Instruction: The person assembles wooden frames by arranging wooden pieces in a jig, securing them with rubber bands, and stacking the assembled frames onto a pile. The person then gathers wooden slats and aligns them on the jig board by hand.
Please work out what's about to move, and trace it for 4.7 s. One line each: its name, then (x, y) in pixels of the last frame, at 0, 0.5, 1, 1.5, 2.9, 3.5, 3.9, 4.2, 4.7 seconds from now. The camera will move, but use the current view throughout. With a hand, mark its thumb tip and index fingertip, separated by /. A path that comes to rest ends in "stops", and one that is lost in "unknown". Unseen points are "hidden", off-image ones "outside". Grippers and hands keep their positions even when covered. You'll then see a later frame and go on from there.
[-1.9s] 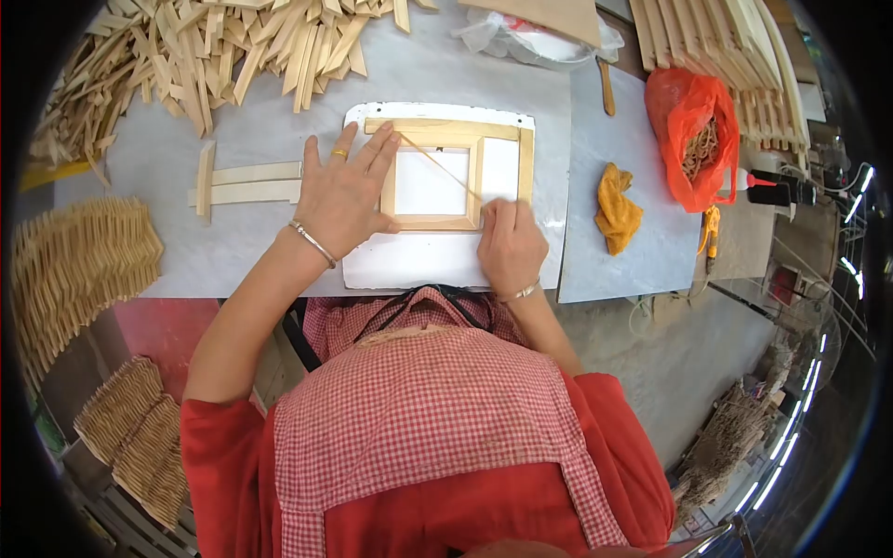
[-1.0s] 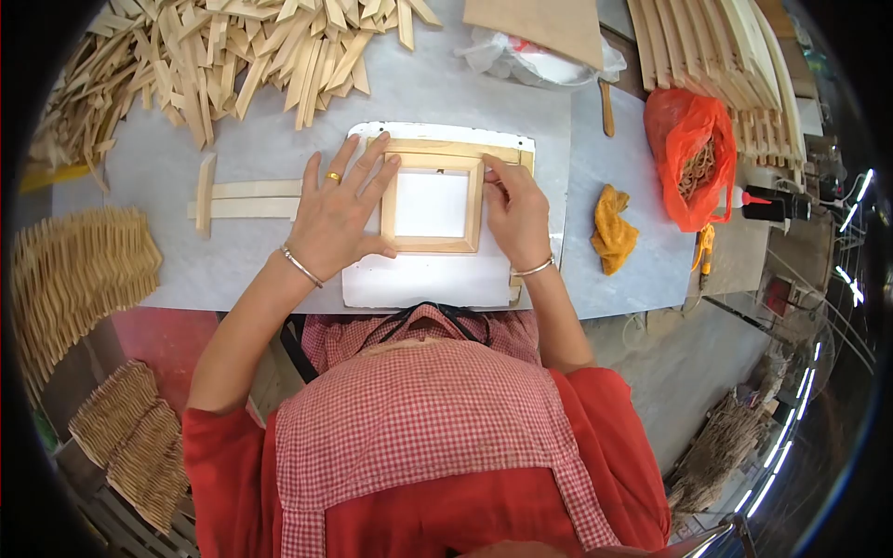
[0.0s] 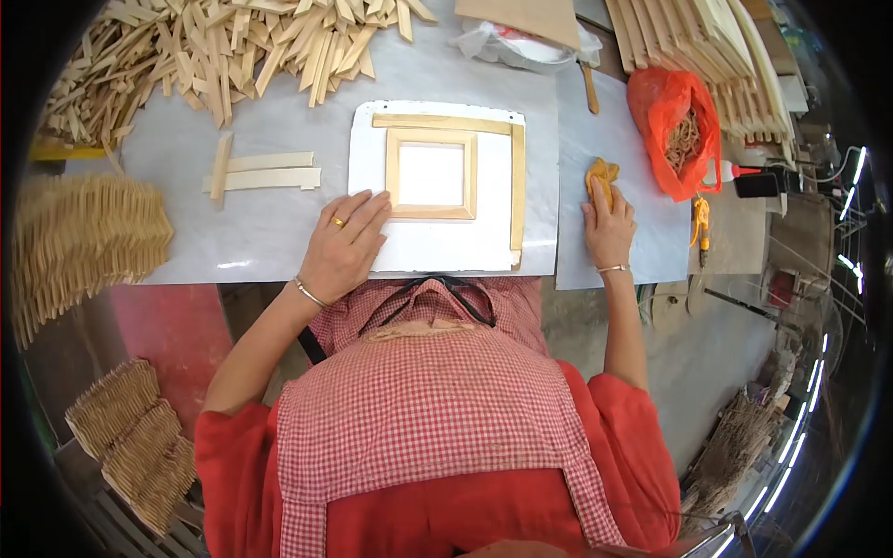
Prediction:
square wooden frame: (431, 174) (431, 173) (432, 172) (431, 173) (428, 171) (431, 172) (432, 173) (432, 192) (423, 218)
yellow cloth: (601, 179) (495, 208) (594, 221) stops
left hand: (379, 236)/(385, 207) (375, 234)/(385, 206) (378, 238)/(386, 208) (361, 173)/(382, 144) (356, 226)/(366, 204) (370, 168)/(395, 134) (391, 154)/(384, 127) (394, 159)/(387, 153) (368, 181)/(368, 177)
right hand: (596, 202)/(599, 180) (509, 245)/(485, 225) (503, 236)/(481, 204) (506, 179)/(486, 150) (444, 207)/(430, 186) (489, 159)/(467, 134) (480, 149)/(481, 129) (473, 164)/(476, 147) (481, 179)/(484, 180)

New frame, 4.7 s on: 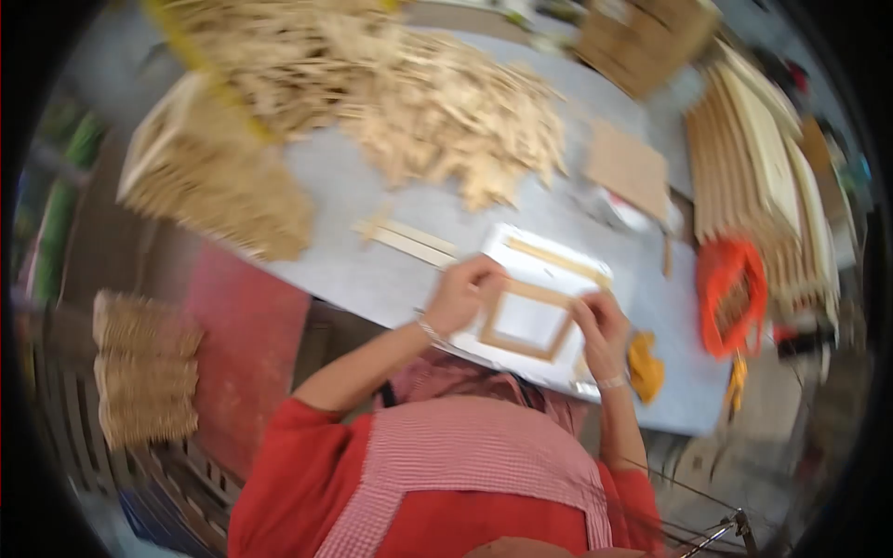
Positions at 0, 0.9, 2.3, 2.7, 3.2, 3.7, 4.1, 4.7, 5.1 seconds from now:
square wooden frame: (529, 319) (141, 134) (152, 135) (155, 134) hidden hidden hidden hidden hidden
mitered wooden slat: (377, 220) (377, 220) (377, 220) (377, 220) (377, 220) (391, 213) (477, 282) (537, 290) (551, 294)
mitered wooden slat: hidden hidden hidden hidden hidden hidden (478, 303) (546, 335) (533, 328)
left hand: (501, 282)/(501, 279) (114, 187)/(107, 169) (121, 185)/(124, 170) (123, 182)/(125, 168) (305, 269)/(304, 258) (381, 227)/(374, 221) (452, 289)/(472, 273) (530, 334)/(538, 324) (521, 188)/(519, 176)
right hand: (574, 305)/(575, 306) (189, 58)/(196, 63) (190, 66)/(197, 71) (188, 74)/(198, 73) (405, 215)/(414, 223) (408, 233)/(414, 243) (478, 266)/(465, 279) (546, 291)/(552, 280) (540, 181)/(548, 177)

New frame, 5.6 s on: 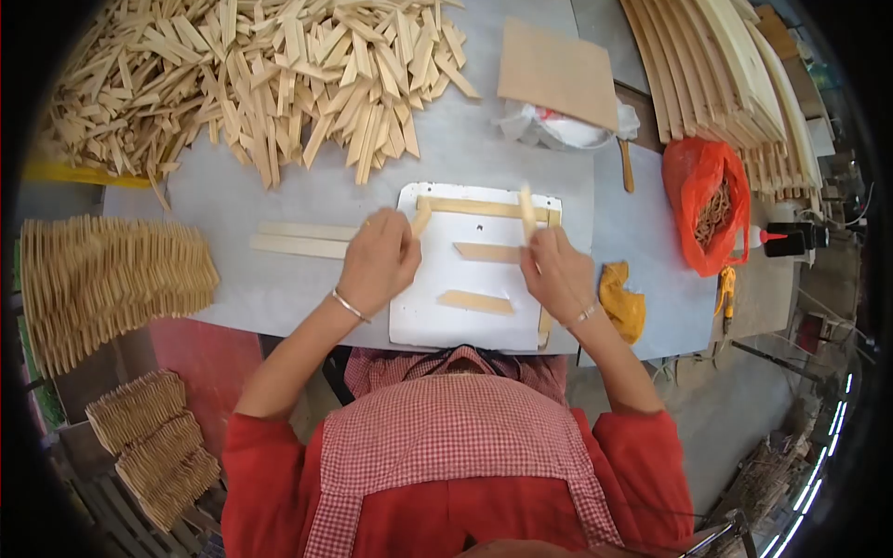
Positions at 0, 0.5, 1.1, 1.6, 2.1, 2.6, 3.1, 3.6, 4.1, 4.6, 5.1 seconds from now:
mitered wooden slat: (487, 252) (469, 238) (456, 219) (475, 220) (475, 220) hidden hidden hidden hidden hidden hidden
mitered wooden slat: (420, 220) (428, 256) (432, 256) (435, 244) (435, 243) hidden hidden hidden hidden hidden hidden
mitered wooden slat: (527, 213) hidden hidden (528, 250) (506, 248) hidden hidden hidden hidden hidden hidden
left hand: (409, 242)/(400, 238) (435, 253)/(421, 238) (443, 244)/(426, 225) (465, 315)/(466, 299) (454, 306)/(455, 293) (457, 305)/(458, 282) (421, 297)/(430, 269) (424, 296)/(430, 272) (424, 297)/(434, 271) (421, 298)/(430, 268) (414, 292)/(421, 260)
right hand: (525, 250)/(535, 242) (492, 246)/(493, 238) (477, 227)/(478, 217) (525, 270)/(537, 250) (498, 257)/(514, 239) (507, 275)/(515, 251) (513, 305)/(510, 287) (517, 312)/(509, 295) (625, 314)/(632, 307) (698, 225)/(703, 227) (716, 238)/(717, 240)

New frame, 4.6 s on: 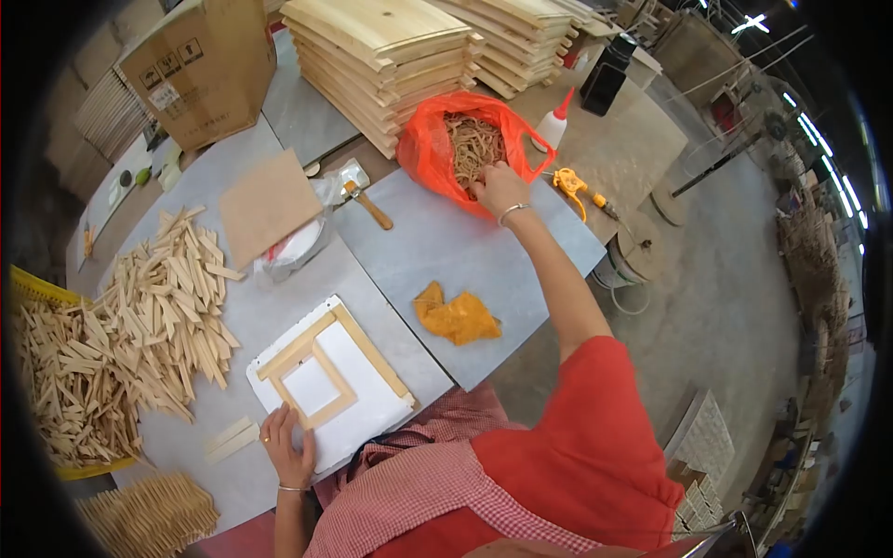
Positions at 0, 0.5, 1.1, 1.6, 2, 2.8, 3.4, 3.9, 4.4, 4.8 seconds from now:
rubber band: hidden hidden (302, 431) (283, 395) (301, 377) (300, 359) (320, 342) hidden hidden hidden
left hand: (307, 434)/(292, 412) (300, 433)/(284, 411) (287, 424)/(269, 411) (310, 423)/(267, 391) (313, 427)/(272, 375) (308, 427)/(270, 375) (310, 427)/(271, 376) (315, 438)/(276, 388) (300, 432)/(267, 392) (289, 402)/(275, 391)
right hand: (475, 182)/(484, 176) (462, 190)/(469, 188) (306, 425)/(297, 418) (271, 374)/(274, 371) (294, 346)/(294, 343) (331, 349)/(335, 350) (325, 333)/(332, 330) (330, 361)/(317, 339) (334, 366)/(318, 341) (335, 366)/(316, 346)

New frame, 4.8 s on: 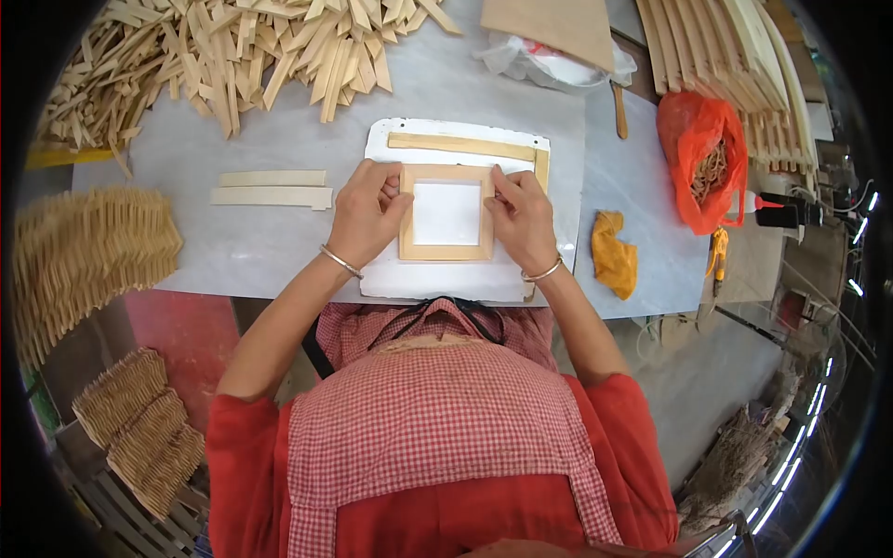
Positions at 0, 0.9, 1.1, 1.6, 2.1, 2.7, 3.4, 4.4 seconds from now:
square wooden frame: (446, 212) (446, 213) (447, 212) (446, 209) (448, 210) (447, 210) (449, 209) (468, 278)
left hand: (407, 196)/(400, 172) (385, 276)/(403, 244) (383, 273)/(406, 242) (381, 204)/(404, 168) (383, 205)/(404, 164) (405, 185)/(410, 151) (416, 186)/(425, 152) (396, 222)/(399, 221)
right hand: (489, 201)/(491, 167) (501, 286)/(489, 250) (504, 277)/(486, 249) (504, 202)/(489, 167) (518, 204)/(499, 171) (482, 194)/(497, 163) (479, 188)/(493, 166) (533, 237)/(525, 225)

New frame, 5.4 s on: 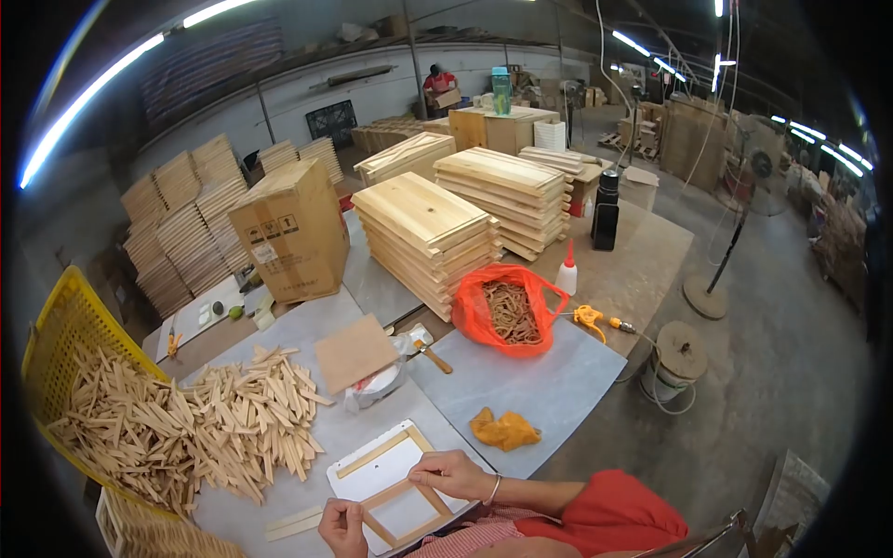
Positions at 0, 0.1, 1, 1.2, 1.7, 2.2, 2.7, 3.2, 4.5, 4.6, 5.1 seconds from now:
square wooden frame: (405, 512) (403, 512) (342, 482) (337, 485) (335, 507) (118, 527) (106, 521) (107, 522) hidden hidden hidden
left hand: (352, 503)/(353, 510) (348, 504)/(351, 510) (337, 520)/(334, 518) (314, 515)/(321, 523) (321, 545)/(327, 546) unknown
right hand: (412, 478)/(409, 476) (409, 478)/(407, 476) (344, 443)/(345, 449) (351, 448)/(350, 453) (348, 472)/(339, 469) (105, 473)/(108, 472) (92, 476)/(102, 477) (92, 476)/(101, 480) (429, 503)/(424, 498) (427, 507)/(425, 502) (431, 510)/(426, 504)

